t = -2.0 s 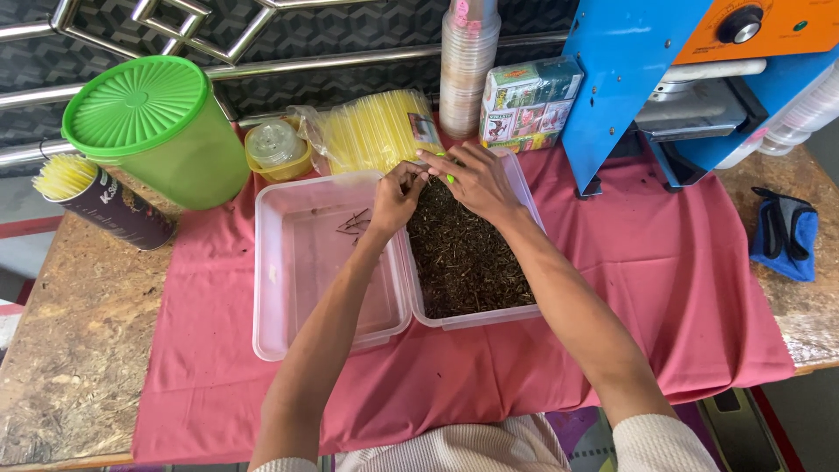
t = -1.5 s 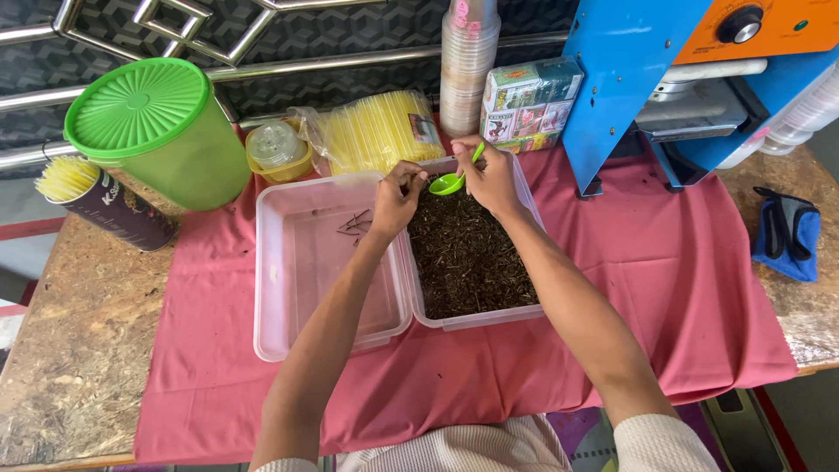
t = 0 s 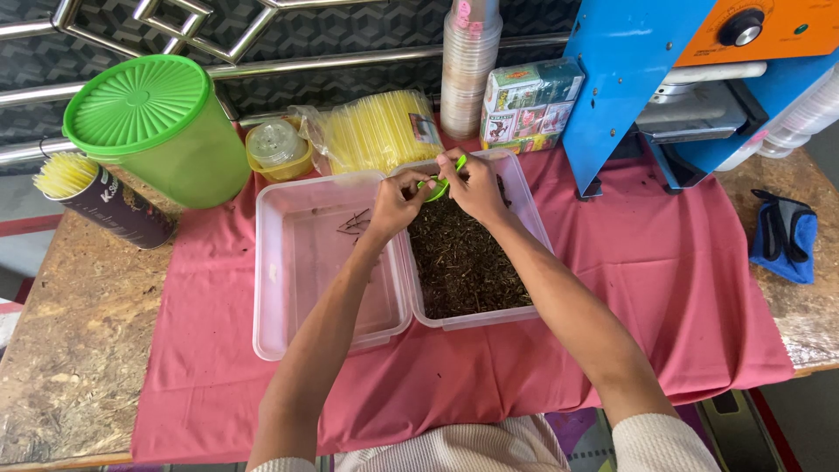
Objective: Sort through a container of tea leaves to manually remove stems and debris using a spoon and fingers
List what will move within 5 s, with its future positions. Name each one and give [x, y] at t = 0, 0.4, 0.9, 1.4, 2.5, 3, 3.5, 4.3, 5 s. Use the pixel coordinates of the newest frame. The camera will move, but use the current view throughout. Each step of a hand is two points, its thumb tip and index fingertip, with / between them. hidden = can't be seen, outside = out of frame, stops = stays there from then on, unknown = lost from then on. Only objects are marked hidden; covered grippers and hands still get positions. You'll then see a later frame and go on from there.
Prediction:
thin brown tea stem: hidden hidden hidden [417, 163] [414, 160] [416, 163] [421, 171] [415, 169] [385, 155]
left hand: [433, 185]/[431, 182] [434, 193]/[437, 188] [418, 171]/[421, 169] [416, 170]/[418, 169] [414, 170]/[416, 165] [416, 172]/[417, 168] [416, 176]/[416, 171] [412, 172]/[410, 167] [400, 159]/[400, 159]
right hand: [440, 158]/[439, 170] [440, 158]/[439, 169] [439, 161]/[437, 165] [429, 173]/[426, 167] [429, 171]/[422, 168] [427, 173]/[423, 169] [427, 175]/[425, 172] [425, 177]/[421, 167] [448, 149]/[438, 146]

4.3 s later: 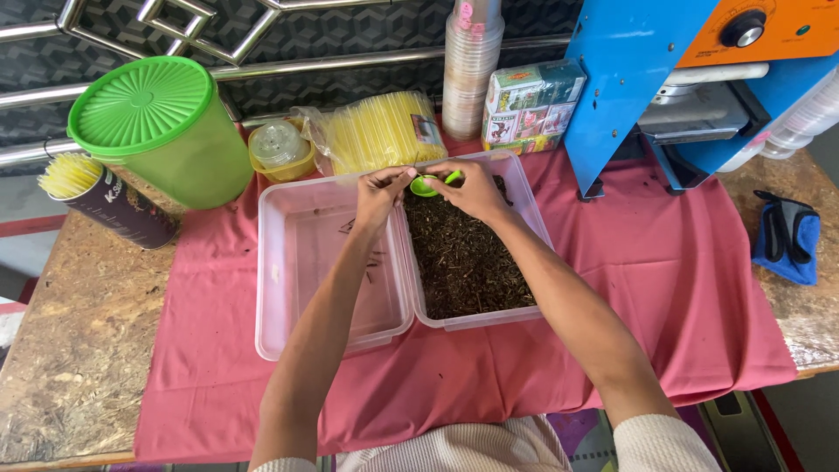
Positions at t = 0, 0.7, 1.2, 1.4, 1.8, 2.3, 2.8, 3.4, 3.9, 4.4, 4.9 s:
green plastic spoon: [431, 185] [446, 178] [468, 176] [485, 184] [496, 166] [493, 153] [479, 157] [472, 160] [481, 168] [475, 177] [490, 197]
thin brown tea stem: [418, 170] [388, 156] [345, 222] [358, 219] hidden hidden hidden hidden hidden hidden hidden
left hand: [415, 174]/[413, 168] [402, 160]/[403, 160] [338, 220]/[340, 220] [359, 216]/[345, 220] [404, 184]/[387, 184] [403, 182]/[406, 166] [398, 181]/[400, 178] [400, 177]/[398, 173] [402, 175]/[401, 171] [420, 177]/[423, 172] [420, 179]/[426, 176]
right hand: [428, 178]/[424, 168] [451, 150]/[441, 147] [474, 135]/[464, 127] [489, 132]/[481, 122] [489, 140]/[487, 137] [487, 148]/[485, 147] [465, 149]/[467, 157] [471, 141]/[465, 147] [469, 152]/[477, 168] [466, 139]/[465, 153] [476, 136]/[468, 153]

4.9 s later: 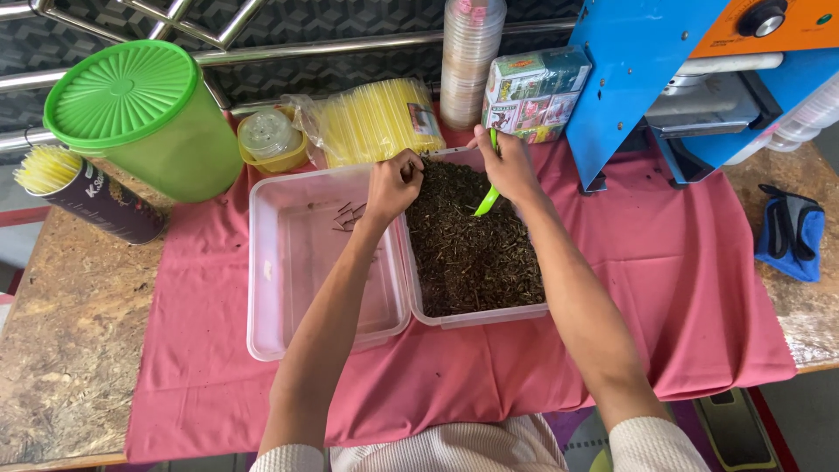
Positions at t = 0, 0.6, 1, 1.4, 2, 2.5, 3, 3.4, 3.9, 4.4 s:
green plastic spoon: [490, 194] [476, 190] [474, 181] [473, 175] [473, 174] [474, 159] [478, 155] [483, 171] [476, 166] [472, 162]
left hand: [418, 174]/[423, 171] [438, 188]/[451, 185] [446, 205]/[459, 190] [446, 205]/[458, 189] [445, 200]/[445, 189] [441, 181]/[443, 178] [432, 171]/[433, 167] [432, 176]/[431, 168] [433, 172]/[435, 166] [423, 164]/[429, 155]
right hand: [476, 130]/[468, 148] [467, 139]/[460, 153] [480, 130]/[466, 143] [484, 130]/[469, 139] [483, 130]/[467, 139] [483, 129]/[473, 130] [475, 129]/[473, 124] [486, 127]/[490, 137] [482, 128]/[478, 139] [485, 127]/[473, 138]

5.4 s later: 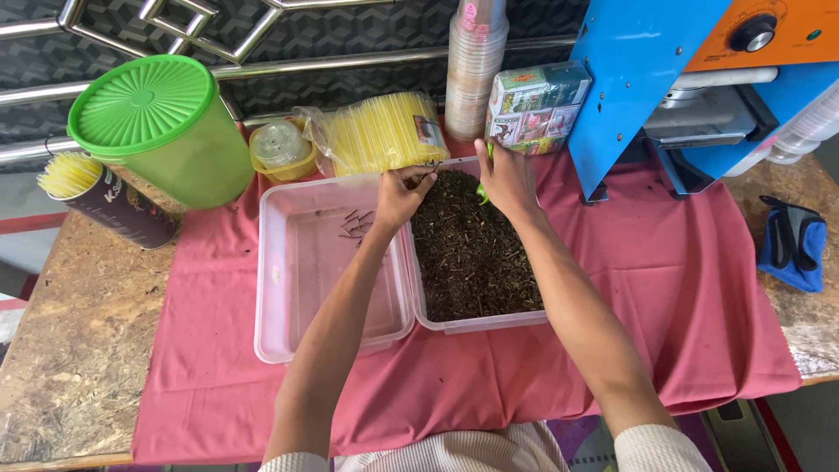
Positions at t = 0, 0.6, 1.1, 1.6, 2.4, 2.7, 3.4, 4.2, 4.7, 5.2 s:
green plastic spoon: [484, 184] [469, 178] [473, 166] [471, 165] [486, 165] [477, 179] [476, 165] [483, 188] [474, 208] [461, 202]
right hand: [474, 144]/[480, 147] [469, 146]/[462, 158] [490, 133]/[474, 144] [492, 132]/[476, 142] [473, 146]/[478, 157] [470, 148]/[471, 157] [490, 135]/[473, 144] [492, 132]/[481, 143] [460, 156]/[463, 183] [454, 158]/[456, 180]

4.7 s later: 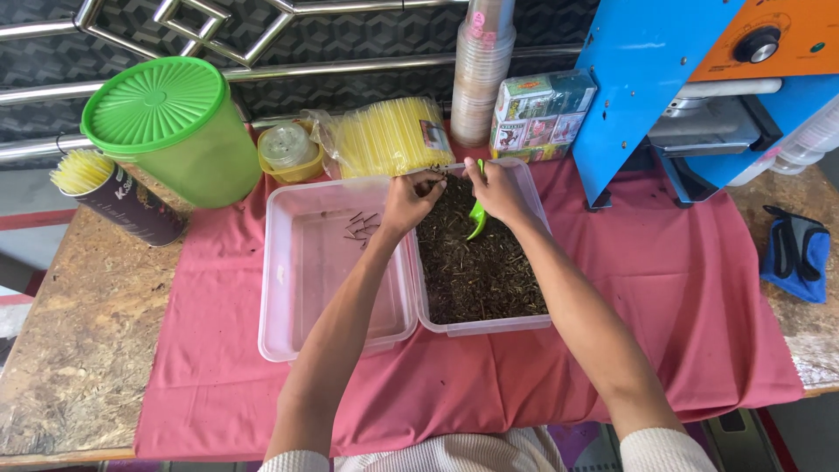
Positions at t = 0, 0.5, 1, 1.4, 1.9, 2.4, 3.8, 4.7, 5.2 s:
green plastic spoon: [478, 211] [466, 205] [477, 180] [474, 168] [456, 165] [481, 175] [462, 167] [471, 168] [470, 173]
right hand: [466, 160]/[469, 187] [461, 161]/[462, 183] [492, 141]/[482, 159] [489, 140]/[480, 152] [460, 159]/[462, 160] [480, 142]/[489, 158] [467, 152]/[470, 161] [479, 141]/[484, 160] [482, 142]/[484, 163]

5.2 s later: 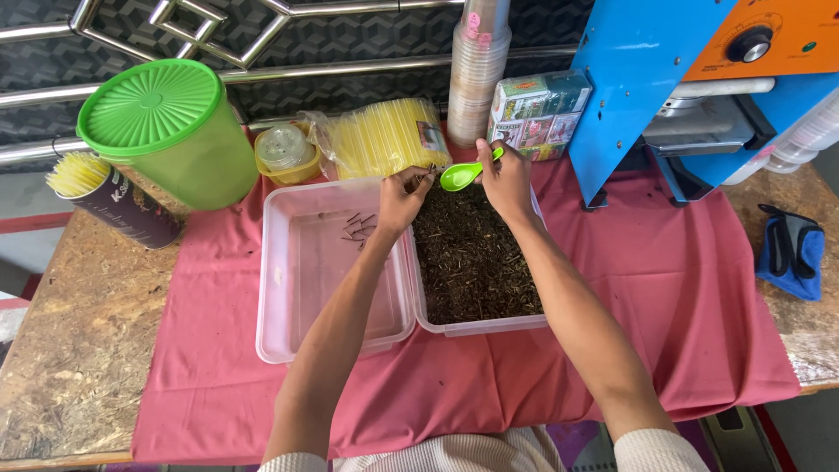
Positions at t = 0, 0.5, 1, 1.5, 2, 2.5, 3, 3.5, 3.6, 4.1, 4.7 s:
left hand: [429, 178]/[433, 177] [431, 180]/[434, 178] [431, 183]/[434, 179] [431, 184]/[435, 176] [436, 181]/[434, 175] [437, 181]/[437, 174] [439, 187]/[441, 181] [442, 192]/[448, 184] [442, 192]/[449, 185] [447, 197]/[452, 188] [452, 195]/[454, 188]

